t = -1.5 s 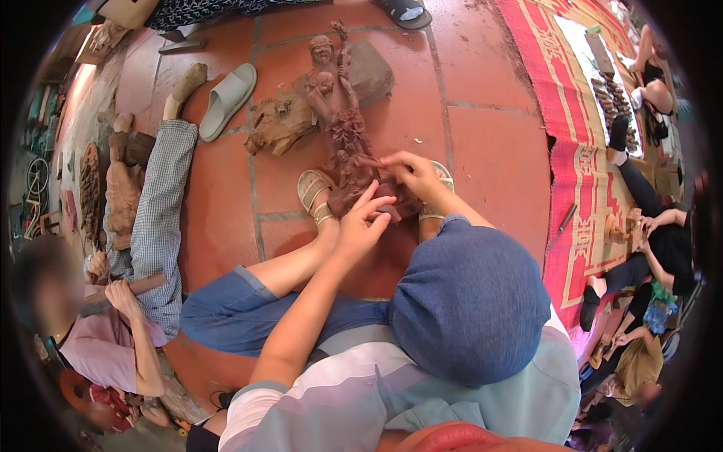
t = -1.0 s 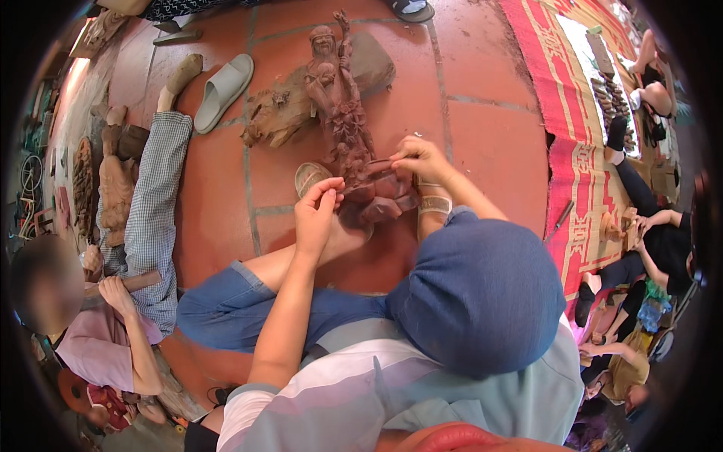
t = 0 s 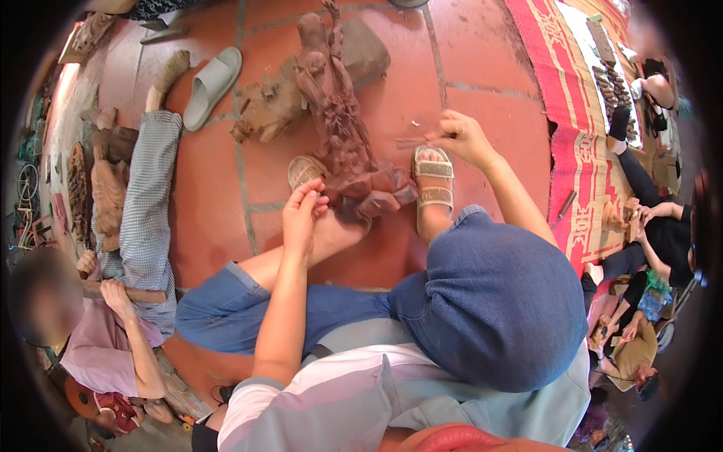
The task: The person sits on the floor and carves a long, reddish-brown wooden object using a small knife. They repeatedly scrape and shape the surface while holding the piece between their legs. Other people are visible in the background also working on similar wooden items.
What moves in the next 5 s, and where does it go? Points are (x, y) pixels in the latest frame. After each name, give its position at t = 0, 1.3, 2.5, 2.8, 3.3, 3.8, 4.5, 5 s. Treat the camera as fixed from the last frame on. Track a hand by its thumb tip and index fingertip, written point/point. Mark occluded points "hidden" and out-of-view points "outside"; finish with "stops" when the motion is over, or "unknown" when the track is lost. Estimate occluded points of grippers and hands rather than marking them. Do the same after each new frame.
thin reddish-brown scraping tool: (416, 141) (659, 131) (334, 165) (428, 156) (358, 168) (343, 163) (428, 169) (400, 163)
left hand: (313, 191)/(316, 180) (295, 176)/(298, 159) (301, 175)/(298, 159) (298, 168)/(296, 153) (300, 176)/(313, 170) (302, 176)/(315, 166) unknown
right hand: (428, 143)/(427, 136) (666, 166)/(669, 154) (355, 172)/(355, 167) (452, 166)/(444, 159) (382, 178)/(379, 175) (363, 169)/(361, 166) (439, 175)/(435, 166) (409, 166)/(406, 160)

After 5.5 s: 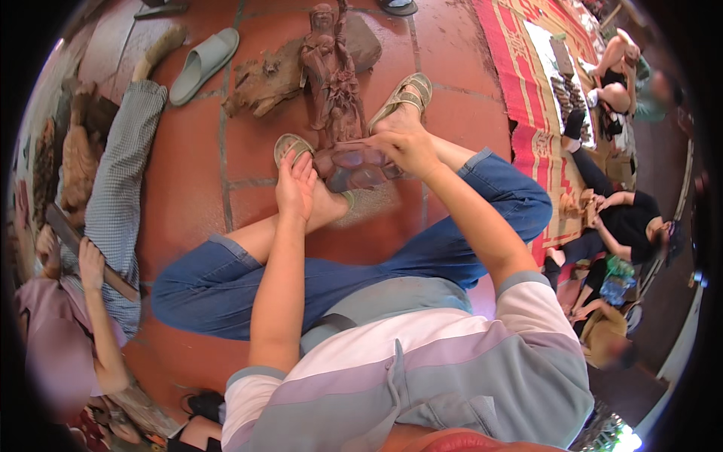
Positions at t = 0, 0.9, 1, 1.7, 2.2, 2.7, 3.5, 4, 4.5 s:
thin reddish-brown scraping tool: (356, 144) (345, 143) (371, 130) (414, 144) (374, 156) (352, 151) (349, 149) (347, 154) (340, 153)
left hand: (281, 157)/(293, 150) (278, 159)/(290, 152) (277, 162)/(290, 155) (294, 163)/(306, 155) (297, 164)/(308, 157) (296, 163)/(309, 156) (294, 161)/(307, 155) (288, 199)/(287, 193) (253, 222)/(239, 213)
right hand: (379, 144)/(372, 140) (370, 150)/(365, 143) (393, 137)/(390, 131) (430, 145)/(430, 141) (396, 158)/(393, 148) (368, 152)/(364, 144) (366, 153)/(363, 145) (366, 161)/(360, 151) (359, 159)/(355, 150)

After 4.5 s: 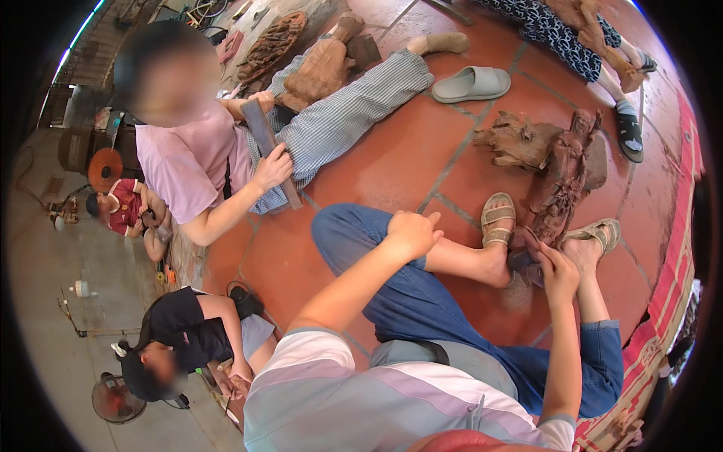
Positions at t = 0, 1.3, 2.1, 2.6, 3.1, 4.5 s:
thin reddish-brown scraping tool: (532, 240) (523, 250) (534, 240) (534, 233) (532, 235) (545, 249)
left hand: (437, 233)/(430, 217) (506, 196)/(504, 177) (584, 159)/(597, 125) (516, 256)/(516, 230) (510, 248)/(504, 230) (512, 246)/(509, 227)
right hand: (541, 255)/(543, 247) (534, 266)/(538, 259) (540, 254)/(544, 249) (538, 239)/(540, 233) (541, 251)/(542, 246) (564, 254)/(565, 247)

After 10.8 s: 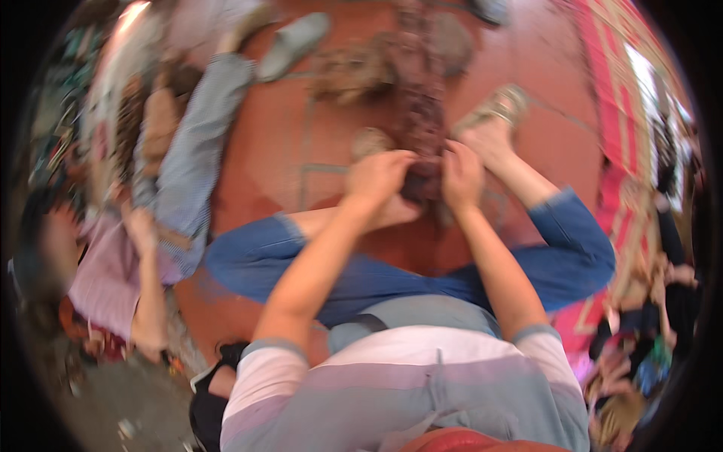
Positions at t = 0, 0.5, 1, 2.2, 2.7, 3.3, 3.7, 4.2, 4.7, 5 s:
left hand: (410, 162)/(415, 161) (418, 168)/(418, 164) (409, 171)/(408, 168) (412, 159)/(407, 156) (391, 170)/(385, 165) (410, 159)/(412, 152) (372, 160)/(377, 148) (366, 161)/(369, 152) (362, 164)/(370, 155) (424, 162)/(433, 154)

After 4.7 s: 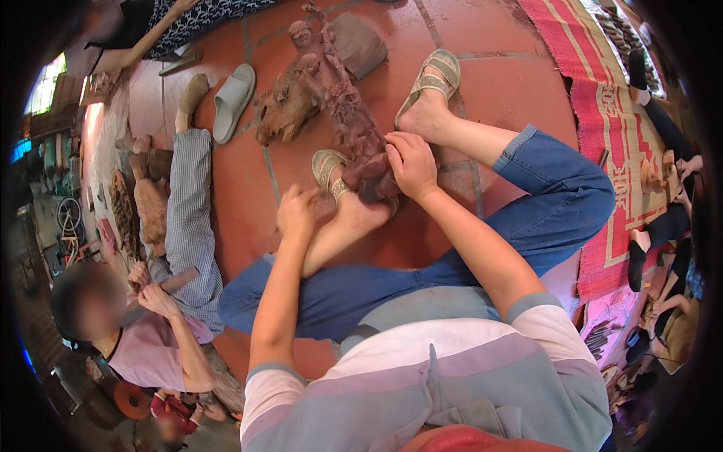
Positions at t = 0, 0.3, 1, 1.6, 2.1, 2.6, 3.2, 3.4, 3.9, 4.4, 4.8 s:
thin reddish-brown scraping tool: (376, 159) (385, 151) (387, 152) (389, 152) (385, 154) (384, 154) (384, 154) (381, 160) (387, 153) (384, 155) (397, 152)
left hand: (322, 187)/(325, 177) (369, 164)/(374, 153) (377, 162)/(376, 156) (381, 161)/(376, 160) (373, 173)/(371, 167) (372, 178)/(368, 157) (375, 178)/(374, 155) (372, 181)/(373, 162) (375, 176)/(373, 160) (374, 177)/(374, 161) (378, 177)/(380, 155)

